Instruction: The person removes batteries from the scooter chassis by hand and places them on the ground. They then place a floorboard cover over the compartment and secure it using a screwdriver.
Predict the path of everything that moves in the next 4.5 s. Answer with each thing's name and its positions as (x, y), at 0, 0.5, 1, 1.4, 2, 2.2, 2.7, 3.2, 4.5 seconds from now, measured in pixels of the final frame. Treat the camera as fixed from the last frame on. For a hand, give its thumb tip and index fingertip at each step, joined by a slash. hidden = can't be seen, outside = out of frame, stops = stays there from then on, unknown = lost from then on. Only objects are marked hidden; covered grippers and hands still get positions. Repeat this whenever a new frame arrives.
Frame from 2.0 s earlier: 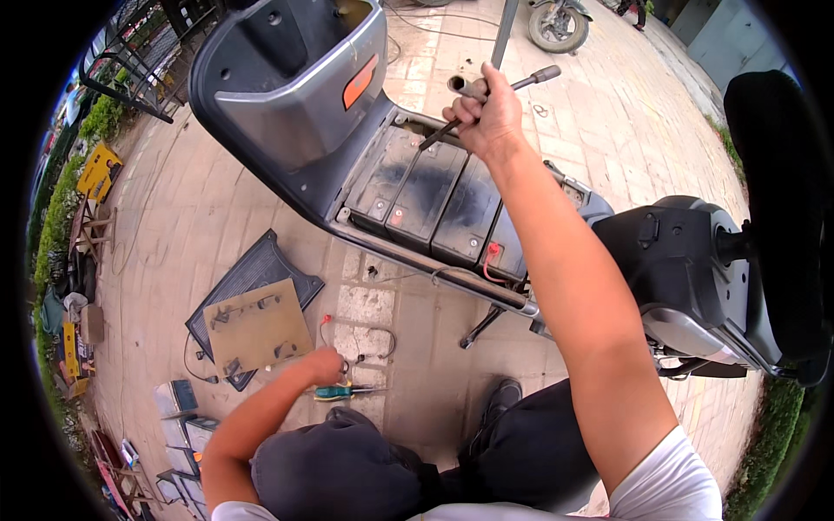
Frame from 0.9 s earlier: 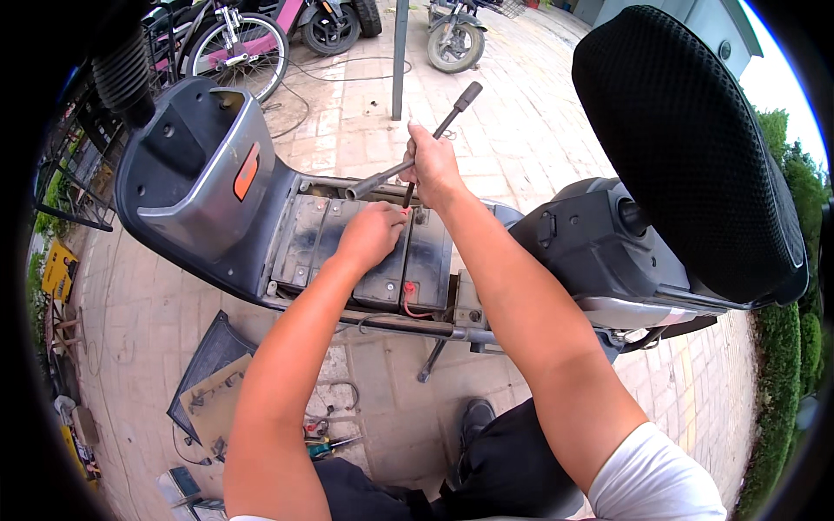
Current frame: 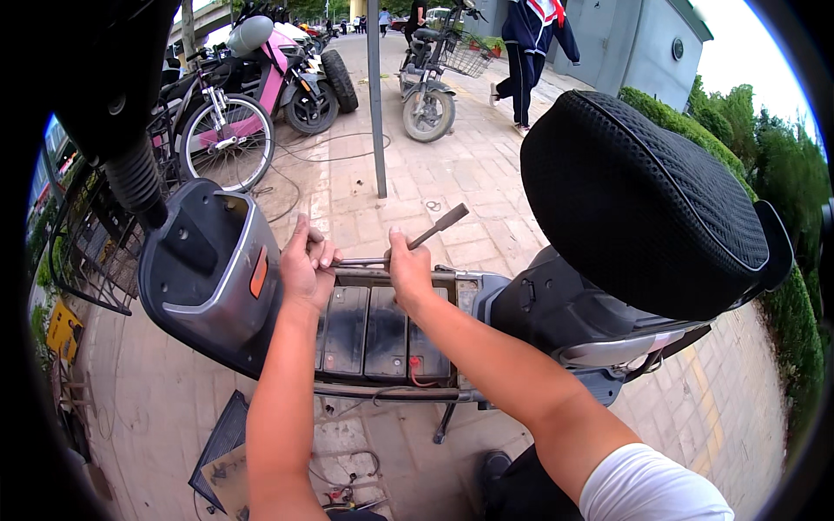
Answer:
Y-shaped socket wrench: (395, 258) (400, 258) (384, 240) (398, 237) (415, 232) (428, 243) (398, 255) (415, 248) (419, 253)
left hand: (297, 216)/(314, 237) (302, 210)/(318, 228) (431, 272)/(431, 278) (423, 249)/(419, 238) (399, 311)/(396, 298) (410, 317)/(415, 298) (383, 256)/(381, 245) (470, 288)/(462, 275) (506, 268)/(487, 285)
right hand: (400, 224)/(395, 251) (438, 205)/(433, 234) (377, 217)/(369, 228) (358, 270)/(352, 259) (416, 203)/(403, 232) (434, 212)/(417, 238) (392, 236)/(391, 264) (414, 239)/(397, 247) (391, 216)/(381, 200)

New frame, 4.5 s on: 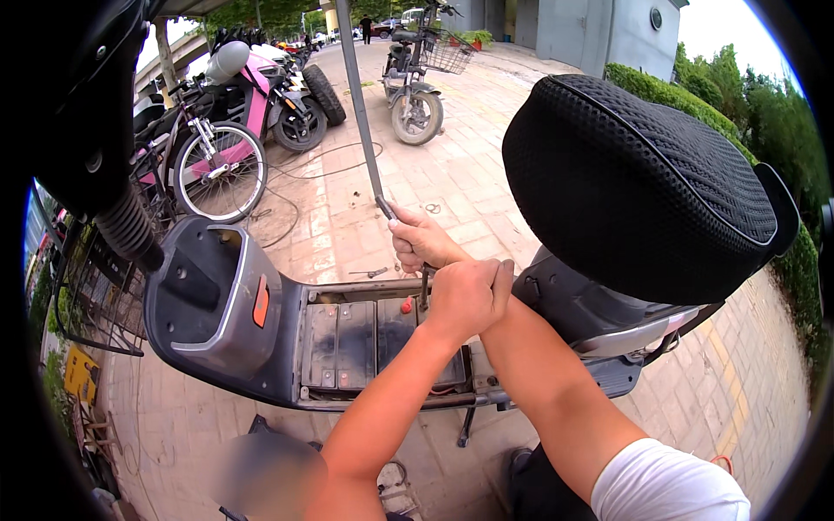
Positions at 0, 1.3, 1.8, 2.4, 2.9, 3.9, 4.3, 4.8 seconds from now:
left hand: (509, 266)/(491, 286) (395, 293)/(395, 287) (424, 294)/(419, 286) (420, 298)/(413, 290) (425, 297)/(420, 291) (423, 294)/(414, 287) (420, 295)/(415, 292) (423, 306)/(419, 303)
right hand: (388, 227)/(376, 211) (408, 281)/(415, 273) (403, 272)/(417, 279) (403, 275)/(415, 279) (407, 271)/(420, 278) (404, 272)/(421, 281) (399, 272)/(417, 280) (407, 260)/(422, 273)

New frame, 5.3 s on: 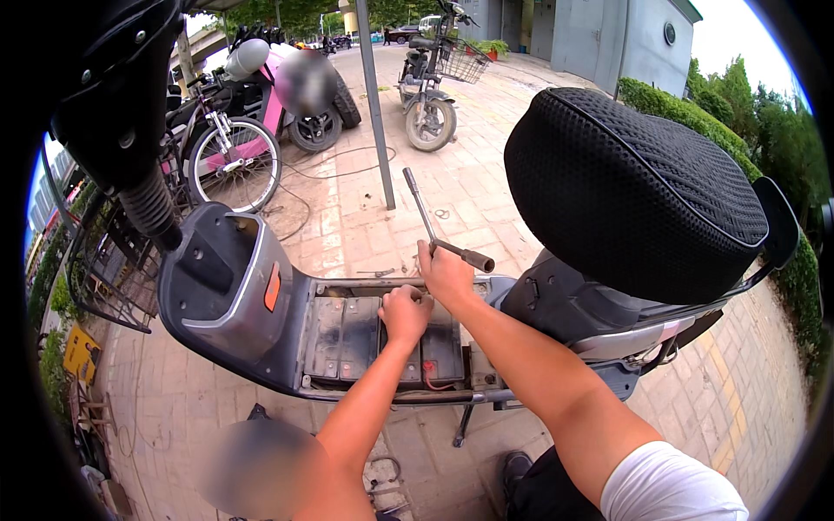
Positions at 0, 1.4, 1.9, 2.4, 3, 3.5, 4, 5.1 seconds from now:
Y-shaped socket wrench: (434, 244) (402, 267) (396, 265) (401, 262) (395, 268) (397, 268) (406, 268) (408, 219)
right hand: (420, 244)/(431, 263) (395, 279)/(410, 284) (392, 276)/(404, 276) (394, 273)/(407, 276) (388, 277)/(405, 280) (389, 275)/(406, 281) (399, 275)/(407, 275) (404, 241)/(413, 245)

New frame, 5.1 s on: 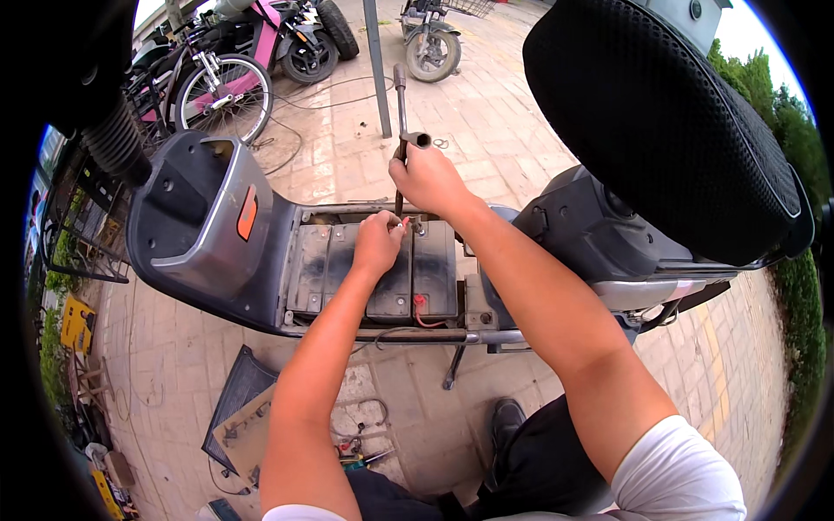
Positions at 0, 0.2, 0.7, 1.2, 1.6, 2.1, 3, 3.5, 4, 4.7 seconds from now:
Y-shaped socket wrench: (404, 141) (385, 140) (357, 440) (388, 420) stops
short jumper wire with red cap: (403, 223) (373, 242) (333, 444) (332, 435) (332, 435) hidden hidden hidden hidden hidden
left hand: (402, 227)/(397, 224) (368, 249)/(363, 246) (328, 447)/(324, 444) (319, 416)/(314, 407) (395, 327)/(385, 322) (377, 394)/(364, 366) (386, 328)/(381, 285) (388, 329)/(386, 287) (387, 327)/(381, 278) (393, 326)/(388, 289)
right hand: (398, 163)/(409, 169) (380, 171)/(392, 177) (383, 451)/(391, 445) (387, 438)/(397, 432) (391, 257)/(403, 248) (370, 241)/(392, 231) (374, 238)/(390, 232) (374, 211)/(392, 192) (378, 237)/(394, 228) (368, 238)/(398, 231)

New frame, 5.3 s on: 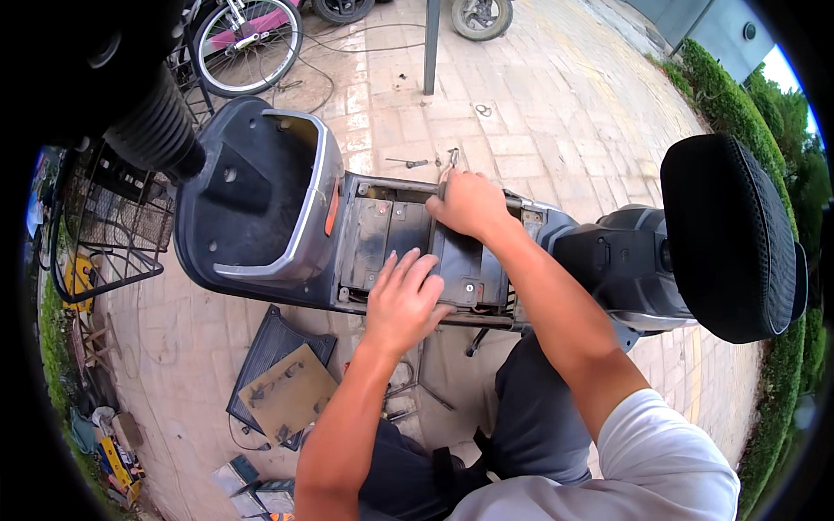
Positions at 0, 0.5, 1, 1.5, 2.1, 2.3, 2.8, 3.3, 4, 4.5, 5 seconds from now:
dusty black battery: (456, 260) (441, 299) (368, 241) (376, 245) (632, 450) (630, 464) stops
dusty black battery: (494, 284) (494, 284) (494, 284) (494, 284) (494, 284) (494, 284) (494, 284) (491, 258) (486, 258) (483, 255) (476, 248)
left hand: (444, 309)/(433, 289) (456, 341)/(440, 319) (351, 273)/(363, 271) (359, 273)/(381, 278) (521, 361)/(515, 358) (492, 357)/(484, 356) (497, 378)/(491, 372) (421, 288)/(415, 283) (412, 269)/(402, 250) (414, 270)/(401, 250) (405, 266)/(394, 248)
right hand: (434, 205)/(458, 193) (382, 249)/(395, 221) (389, 304)/(442, 239) (373, 305)/(410, 237) (621, 454)/(637, 446) (623, 461)/(629, 475) (617, 417)/(625, 417) (466, 262)/(501, 237) (464, 261)/(517, 240) (467, 259)/(516, 236) (466, 246)/(514, 223)

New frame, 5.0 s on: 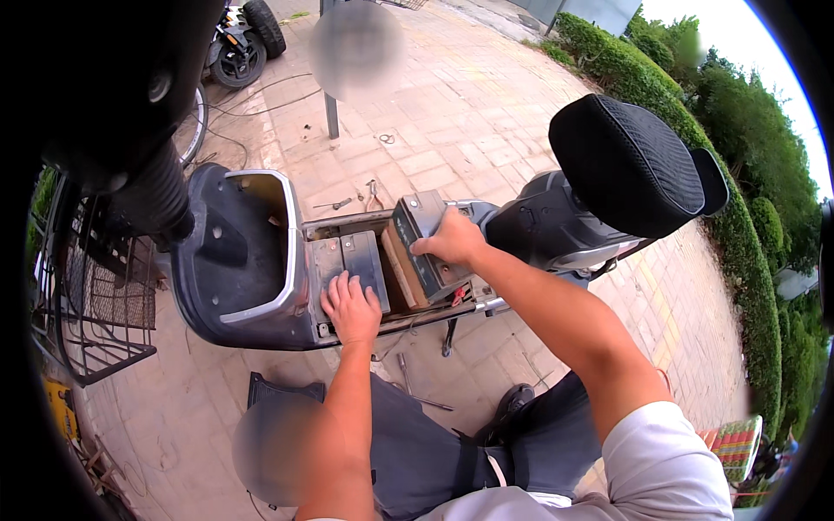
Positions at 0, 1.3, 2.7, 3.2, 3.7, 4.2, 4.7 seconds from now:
dusty black battery: (431, 245) (631, 432) (642, 407) stops
dusty black battery: (364, 264) (364, 264) (386, 268) (399, 265) (540, 286) (622, 365) (634, 353)
small brown cardboard spacer: hidden hidden (362, 271) (367, 272) (494, 312) (605, 360) (612, 343)
left hand: (369, 290)/(355, 278) (353, 283)/(337, 270) (371, 307)/(354, 287) (364, 309)/(344, 285) (343, 302)/(328, 280) (330, 300)/(317, 281) (340, 309)/(317, 290)
right hand: (419, 252)/(450, 222) (633, 429)/(640, 438) (371, 272)/(408, 250) (385, 269)/(414, 252) (529, 316)/(533, 259) (613, 370)/(631, 369) (558, 352)/(562, 343)

